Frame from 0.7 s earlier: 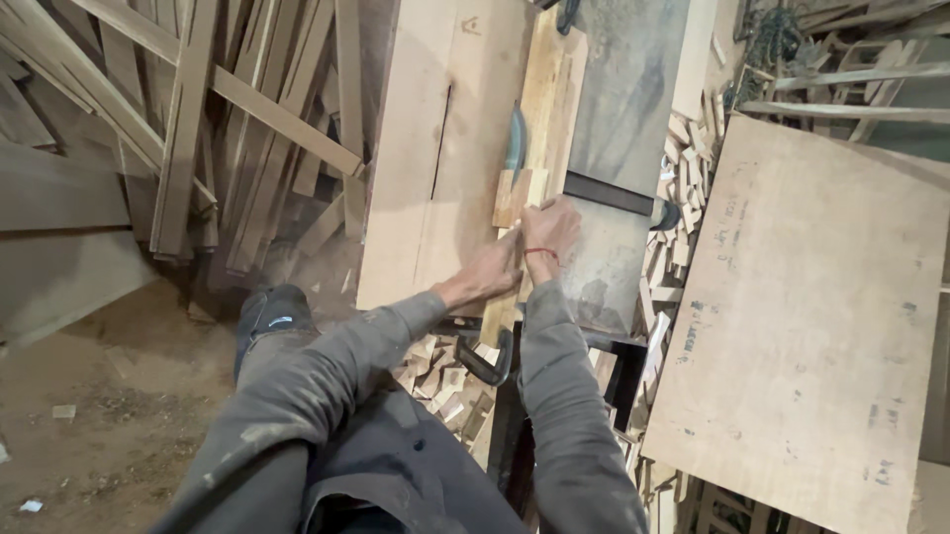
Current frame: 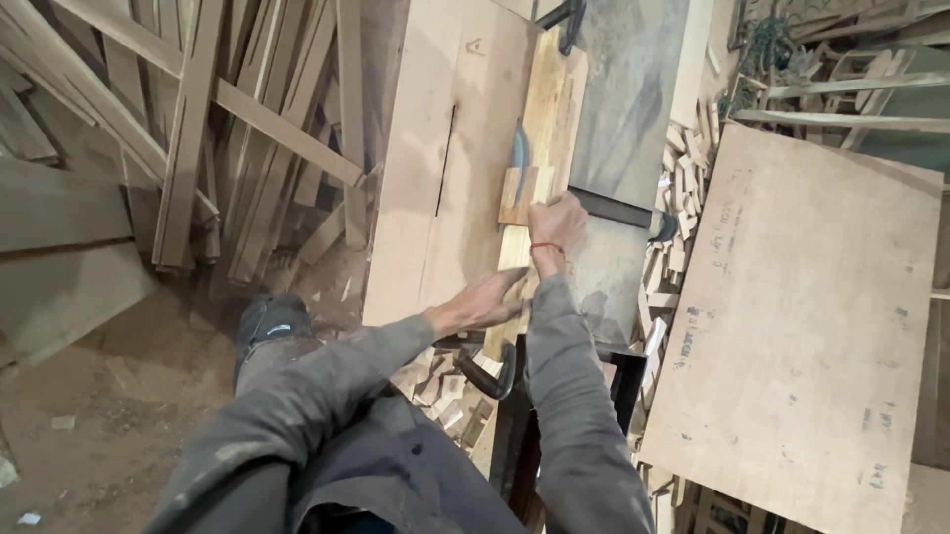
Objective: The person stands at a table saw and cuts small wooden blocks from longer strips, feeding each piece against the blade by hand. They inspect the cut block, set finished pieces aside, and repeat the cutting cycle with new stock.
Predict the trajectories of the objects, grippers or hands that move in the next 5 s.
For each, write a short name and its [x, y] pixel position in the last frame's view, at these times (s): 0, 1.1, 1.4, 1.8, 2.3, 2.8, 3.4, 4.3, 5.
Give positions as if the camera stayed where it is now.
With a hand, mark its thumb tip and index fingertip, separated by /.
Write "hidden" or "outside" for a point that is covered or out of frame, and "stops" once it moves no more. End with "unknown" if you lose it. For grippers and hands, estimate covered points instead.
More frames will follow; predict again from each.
small wooden block with pale and white edges: [524, 196] [468, 304] [494, 199] [485, 334] [502, 298] [510, 272] [515, 263] [525, 230] [526, 216]
small whitish wood offcut: [508, 194] [494, 184] [497, 172] hidden hidden hidden hidden hidden hidden
left hand: [523, 301]/[528, 263] [453, 304]/[458, 288] [472, 211]/[489, 195] [469, 323]/[469, 324] [454, 306]/[471, 281] [498, 312]/[510, 273] [516, 319]/[516, 268] [525, 278]/[530, 229] [532, 277]/[536, 223]
right hand: [543, 204]/[549, 203] [484, 340]/[492, 327] [480, 369]/[485, 353] [504, 377]/[512, 358] [512, 313]/[527, 299] [515, 285]/[529, 288] [520, 274]/[533, 279] [533, 231]/[545, 232] [536, 220]/[548, 224]

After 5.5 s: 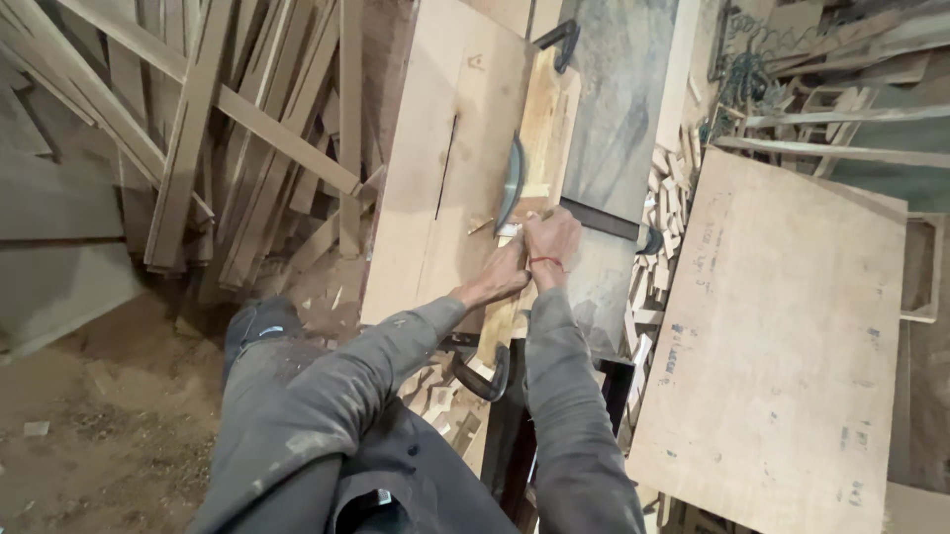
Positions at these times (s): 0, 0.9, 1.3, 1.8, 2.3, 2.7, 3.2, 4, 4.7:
small wooden block with pale and white edges: [527, 209] [476, 258] [461, 332] [479, 307] [505, 275] [506, 274] [511, 259] [519, 227] [519, 224]
left hand: [531, 265]/[536, 224] [449, 270]/[463, 252] [448, 327]/[449, 324] [444, 326]/[444, 316] [500, 323]/[503, 276] [502, 325]/[502, 276] [510, 321]/[506, 263] [524, 282]/[518, 230] [530, 291]/[530, 235]
right hand: [530, 209]/[544, 214] [501, 365]/[517, 345] [465, 392]/[464, 385] [496, 323]/[498, 319] [516, 281]/[527, 284] [512, 285]/[526, 289] [517, 268]/[529, 274] [527, 236]/[538, 239] [526, 228]/[538, 234]

